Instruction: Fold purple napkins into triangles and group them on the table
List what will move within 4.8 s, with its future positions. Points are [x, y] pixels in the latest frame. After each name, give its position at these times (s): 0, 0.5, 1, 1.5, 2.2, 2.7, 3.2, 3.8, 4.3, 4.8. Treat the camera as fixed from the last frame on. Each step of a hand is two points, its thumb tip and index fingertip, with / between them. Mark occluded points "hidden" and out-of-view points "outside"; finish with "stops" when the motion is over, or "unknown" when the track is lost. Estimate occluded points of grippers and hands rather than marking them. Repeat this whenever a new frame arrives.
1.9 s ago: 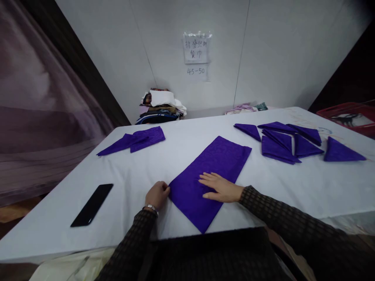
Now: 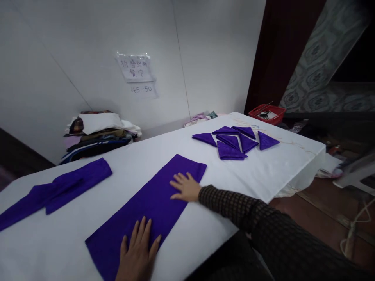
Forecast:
purple napkin folded into a rectangle: [148, 212] [148, 212] [148, 212] [148, 212] [148, 212] [148, 212] [148, 212] [148, 212] [148, 212] [161, 202]
left hand: [155, 241]/[153, 221] [158, 232]/[153, 217] unknown
right hand: [172, 199]/[172, 182] [193, 169]/[194, 160] [176, 177]/[176, 164] [161, 180]/[160, 170] [138, 232]/[134, 212] [194, 164]/[197, 157] [153, 226]/[151, 205] [191, 168]/[192, 159] [205, 160]/[206, 158] [211, 169]/[208, 165]

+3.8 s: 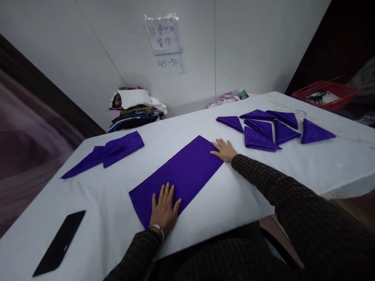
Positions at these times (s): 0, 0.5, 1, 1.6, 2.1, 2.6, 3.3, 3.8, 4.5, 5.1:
purple napkin folded into a rectangle: [177, 177] [177, 177] [181, 179] [187, 187] [185, 182] stops
left hand: [178, 200]/[174, 186] [182, 205]/[176, 188] [165, 217]/[173, 203] [200, 205]/[200, 186] [194, 197]/[184, 183] [161, 204]/[148, 195] [161, 205]/[149, 196] [160, 205]/[147, 197] [166, 169]/[155, 164] [164, 168]/[154, 164]
right hand: [211, 152]/[212, 143] [227, 146]/[228, 144] [232, 156]/[229, 151] [225, 187]/[219, 173] [214, 194]/[210, 176] [214, 195]/[210, 177] [155, 197]/[154, 181] [211, 150]/[213, 142] [206, 174]/[203, 161] [201, 166]/[202, 154]

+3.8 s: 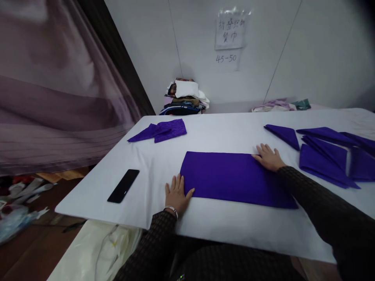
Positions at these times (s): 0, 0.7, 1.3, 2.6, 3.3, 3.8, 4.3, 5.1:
left hand: [193, 188]/[183, 177] [203, 159]/[193, 151] [201, 157]/[192, 150] [206, 180]/[203, 167] [218, 186]/[213, 171] [184, 178]/[177, 168] [220, 180]/[214, 168] [188, 177]/[180, 168]
right hand: [252, 155]/[256, 148] [242, 178]/[241, 164] [239, 168]/[241, 156] [258, 188]/[260, 172] [231, 191]/[234, 173] [268, 193]/[270, 179] [220, 183]/[221, 170] [277, 189]/[282, 177]

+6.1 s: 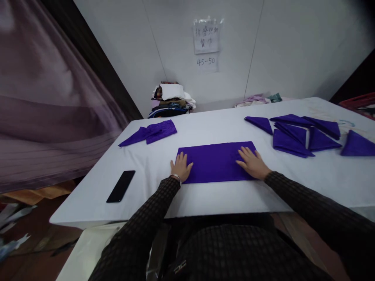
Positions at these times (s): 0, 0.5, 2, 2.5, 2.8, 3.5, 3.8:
left hand: [191, 163]/[186, 155] [202, 155]/[199, 148] [177, 177]/[173, 169] [206, 170]/[201, 161] [181, 173]/[178, 166] [183, 175]/[178, 169] [183, 175]/[178, 169]
right hand: [238, 161]/[238, 152] [215, 154]/[216, 146] [250, 172]/[253, 161] [214, 172]/[217, 160] [250, 172]/[254, 162] [315, 155]/[314, 152] [306, 153]/[307, 152]

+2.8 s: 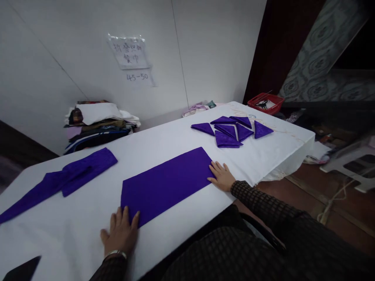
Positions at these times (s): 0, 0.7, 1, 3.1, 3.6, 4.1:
right hand: [207, 178]/[208, 166] [244, 145]/[243, 143] [239, 144]/[240, 144] [211, 157]/[210, 147] [173, 212]/[170, 191] [210, 186]/[206, 171]

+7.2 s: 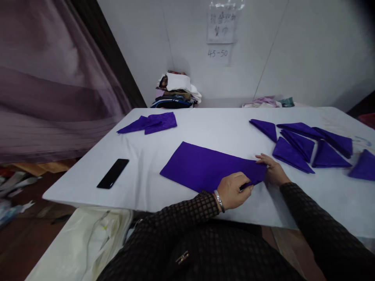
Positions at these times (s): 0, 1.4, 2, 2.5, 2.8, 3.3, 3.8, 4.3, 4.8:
purple napkin folded into a rectangle: [214, 169] [186, 166] [187, 167] [188, 164] stops
left hand: [252, 187]/[251, 188] [164, 174]/[163, 176] [164, 173]/[163, 172] [156, 173]/[158, 173] [160, 170]/[161, 174] [163, 171]/[162, 175] [182, 176]/[182, 168] [205, 194]/[202, 175] [211, 203]/[209, 182]
right hand: [259, 166]/[256, 163] [190, 144]/[189, 144] [190, 147]/[186, 143] [186, 167]/[183, 158] [186, 191]/[181, 180] [197, 199]/[191, 189] [196, 204]/[191, 188] [201, 180]/[195, 168] [192, 178]/[192, 163]

